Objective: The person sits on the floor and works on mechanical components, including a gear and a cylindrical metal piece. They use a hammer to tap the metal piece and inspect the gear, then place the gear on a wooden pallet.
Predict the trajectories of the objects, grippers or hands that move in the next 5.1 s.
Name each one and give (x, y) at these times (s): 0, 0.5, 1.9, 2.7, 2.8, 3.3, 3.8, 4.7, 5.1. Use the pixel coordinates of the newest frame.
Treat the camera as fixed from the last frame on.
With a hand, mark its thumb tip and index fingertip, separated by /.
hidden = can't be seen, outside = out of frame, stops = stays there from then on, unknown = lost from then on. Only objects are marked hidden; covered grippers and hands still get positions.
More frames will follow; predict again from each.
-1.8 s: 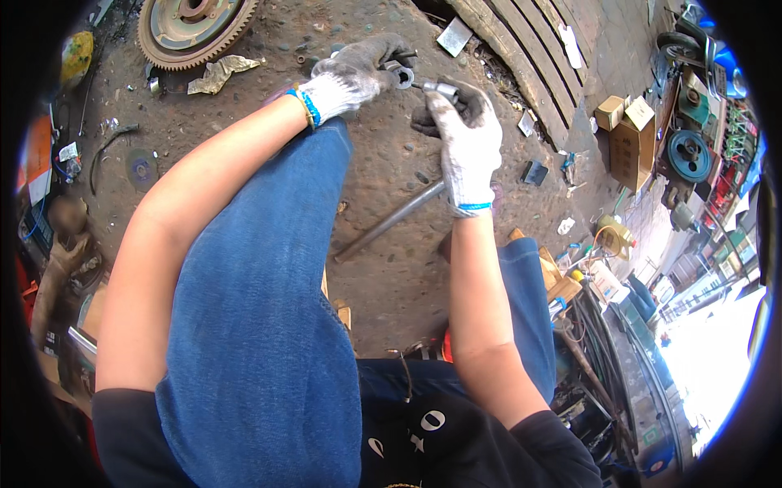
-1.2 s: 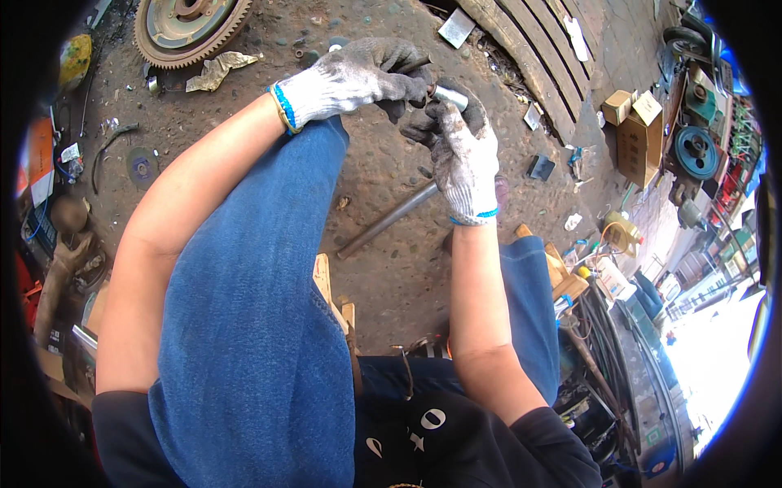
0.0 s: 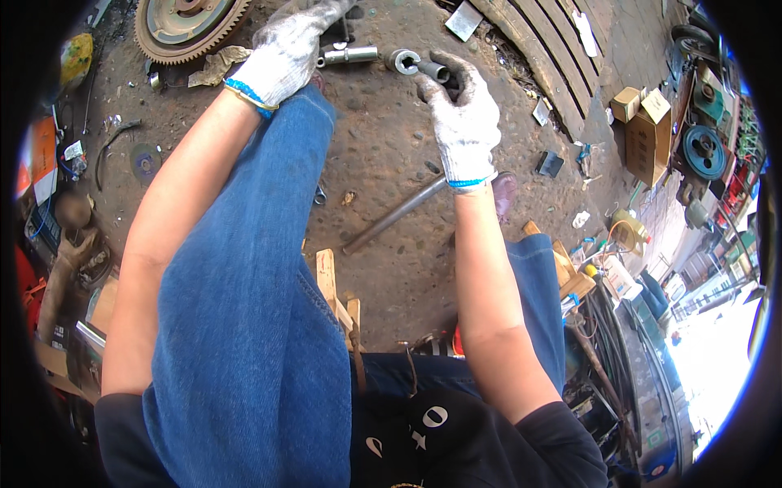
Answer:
ball-peen hammer: (424, 195) (424, 195) (446, 179) (476, 134) (466, 123) (539, 157) (475, 127) (522, 140) (526, 125)
silver socket with stuck pin: (434, 72) (413, 66) (411, 65) hidden hidden hidden hidden hidden hidden
dark metal punch rod: (345, 24) (357, 13) (414, 61) (424, 66) (425, 66) (431, 69) (433, 70) (436, 72) (425, 69)
left hand: outside (368, 31)/(378, 14) (409, 66)/(423, 60) (397, 75)/(420, 58) (397, 72)/(419, 56) (412, 68)/(432, 63) (415, 67)/(440, 61) (416, 68)/(440, 64) (422, 69)/(444, 65)
right hand: (424, 80)/(437, 59) (410, 72)/(416, 52) (427, 179)/(441, 181) (434, 161)/(452, 159) (426, 152)/(445, 151) (466, 176)/(501, 162) (442, 156)/(472, 150) (465, 169)/(488, 168) (474, 157)/(504, 146)

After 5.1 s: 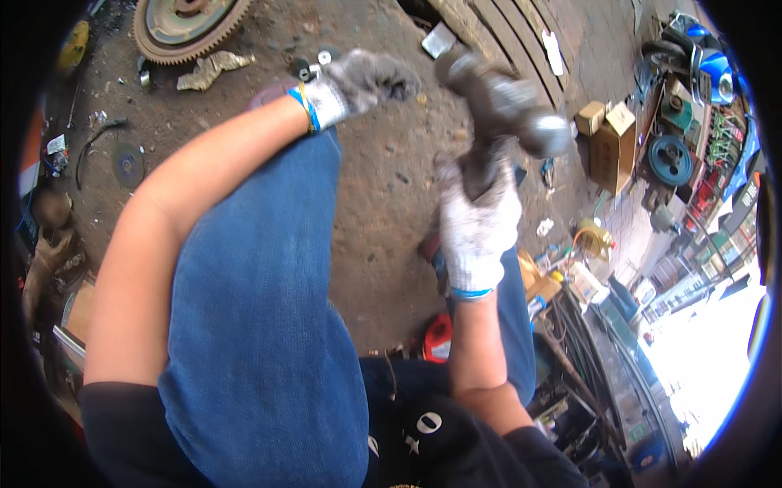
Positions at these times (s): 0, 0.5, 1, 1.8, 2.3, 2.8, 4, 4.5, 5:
ball-peen hammer: (491, 137) (541, 159) (553, 182) (438, 182) (416, 191) (427, 358) stops
silver socket with stuck pin: hidden hidden hidden (392, 64) (372, 66) (480, 188) (487, 397) (460, 370) (459, 368)
dark metal punch rod: (401, 85) (409, 79) (415, 82) (370, 31) (344, 34) (522, 92) (502, 406) hidden hidden
left hand: (398, 85)/(418, 82) (400, 78)/(419, 75) (398, 81)/(418, 79) (386, 47)/(393, 35) (362, 44)/(371, 45) (451, 163)/(515, 142) (486, 412)/(505, 378) (477, 352)/(467, 350) (471, 355)/(449, 356)
right hand: (444, 166)/(471, 156) (470, 180)/(492, 173) (467, 182)/(493, 173) (413, 187)/(420, 195) (391, 196)/(397, 200) (481, 229)/(483, 196) (474, 418)/(465, 381) (444, 390)/(475, 371) (462, 375)/(499, 368)

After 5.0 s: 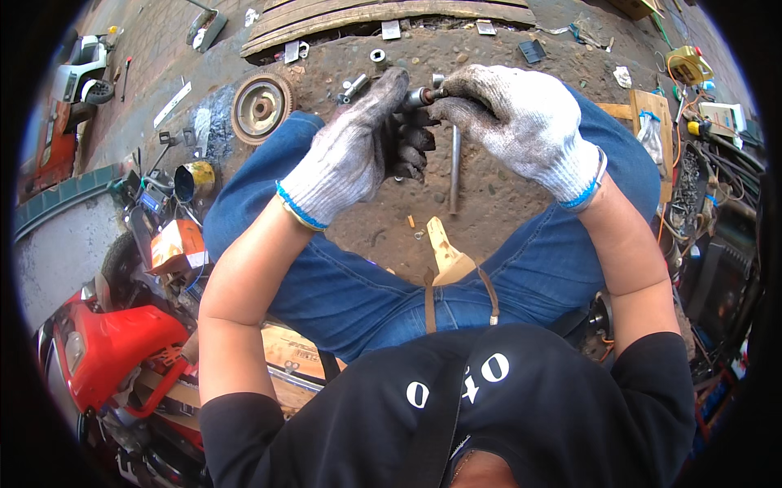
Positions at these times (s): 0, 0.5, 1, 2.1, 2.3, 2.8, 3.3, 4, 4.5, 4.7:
silver socket with stuck pin: (415, 99) (418, 107) (412, 112) (418, 98) (418, 102) (458, 143) (459, 183) (443, 220) stops
dark metal punch rod: hidden hidden (394, 188) (369, 85) (368, 95) (415, 133) (411, 189) (409, 205) stops
left hand: (389, 77)/(416, 104) (391, 87)/(414, 111) (391, 92)/(414, 113) (393, 102)/(421, 108) (415, 123)/(426, 99) (439, 154)/(442, 127) (430, 202)/(428, 184) (437, 217)/(429, 206) (431, 214)/(427, 208) (433, 212)/(429, 207)
right hand: (450, 114)/(446, 78) (454, 113)/(454, 90) (453, 117)/(446, 96) (470, 115)/(460, 91) (453, 134)/(445, 97) (441, 163)/(434, 112) (449, 201)/(453, 162) (453, 235)/(447, 206) (443, 234)/(443, 210) (443, 234)/(445, 210)

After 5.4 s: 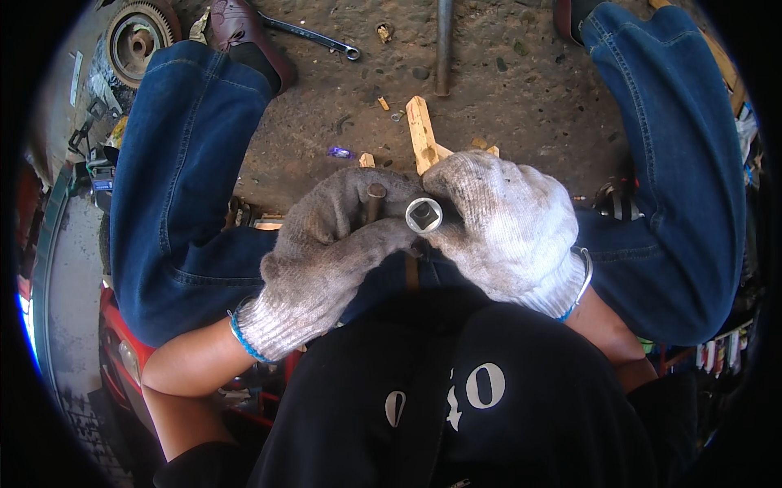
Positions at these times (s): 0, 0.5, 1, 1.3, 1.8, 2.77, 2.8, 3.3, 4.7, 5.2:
silver socket with stuck pin: (424, 216) (424, 215) (435, 202) (457, 177) (411, 156) (419, 302) (425, 308) (325, 326) (418, 208) (418, 203)
dark metal punch rod: (374, 204) (379, 203) (382, 194) (316, 177) (267, 164) (163, 424) (161, 425) (194, 366) (412, 230) (411, 219)
left hand: (403, 229)/(406, 196) (403, 230)/(406, 189) (396, 220)/(413, 187) (290, 195)/(332, 79) (258, 251)/(242, 124) (304, 411)/(279, 470) (310, 406)/(284, 466) (361, 322)/(316, 360) (423, 221)/(425, 185) (420, 219)/(431, 185)
right hand: (431, 218)/(435, 173) (427, 227)/(446, 192) (432, 213)/(448, 183) (438, 195)/(459, 161) (437, 181)/(456, 143) (418, 207)/(483, 158) (412, 216)/(484, 156) (444, 216)/(525, 90) (452, 238)/(438, 194) (439, 235)/(424, 192)

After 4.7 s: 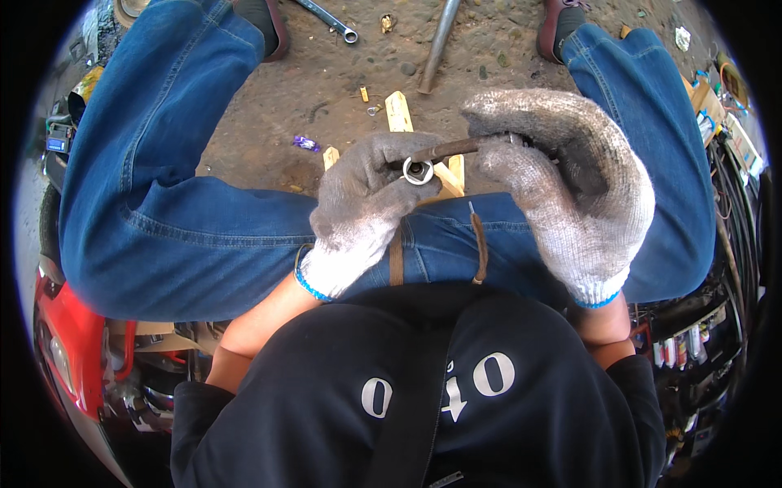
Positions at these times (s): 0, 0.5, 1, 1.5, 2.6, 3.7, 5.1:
ball-peen hammer: (445, 27) (445, 27) (445, 27) (445, 27) (445, 27) outside outside
dark metal punch rod: (458, 148) (451, 142) (424, 152) hidden hidden hidden hidden
left hand: (423, 184)/(427, 149) (418, 183)/(429, 152) (419, 182)/(419, 149) (423, 180)/(428, 149) (324, 395)/(396, 409) outside outside
right hand: (497, 159)/(497, 105) (478, 161)/(472, 113) (462, 171)/(445, 127) (448, 185)/(418, 137) (401, 373)/outside (439, 10)/(475, 2) outside

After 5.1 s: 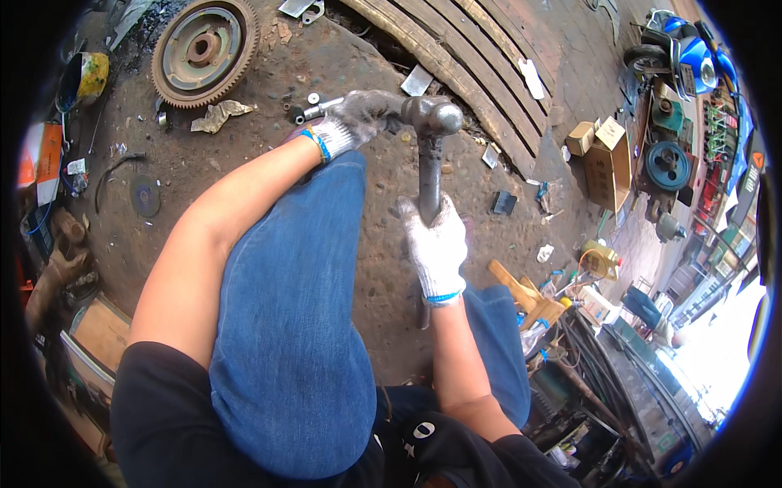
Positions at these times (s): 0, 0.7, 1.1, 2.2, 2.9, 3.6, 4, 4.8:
ball-peen hammer: (430, 165) (432, 168) (473, 154) (453, 168) (516, 175) (471, 184) (451, 197) (407, 235)
left hand: (389, 121)/(406, 110) (394, 121)/(411, 115) (402, 126)/(418, 126) (395, 116)/(416, 114) (403, 117)/(423, 119) (400, 118)/(424, 118) (392, 118)/(411, 117) (389, 111)/(403, 106)
right hand: (402, 203)/(416, 207) (396, 205)/(405, 207) (423, 209)/(438, 207) (419, 208)/(433, 209) (453, 218)/(459, 218) (428, 211)/(437, 211) (421, 224)/(428, 234) (384, 251)/(388, 260)

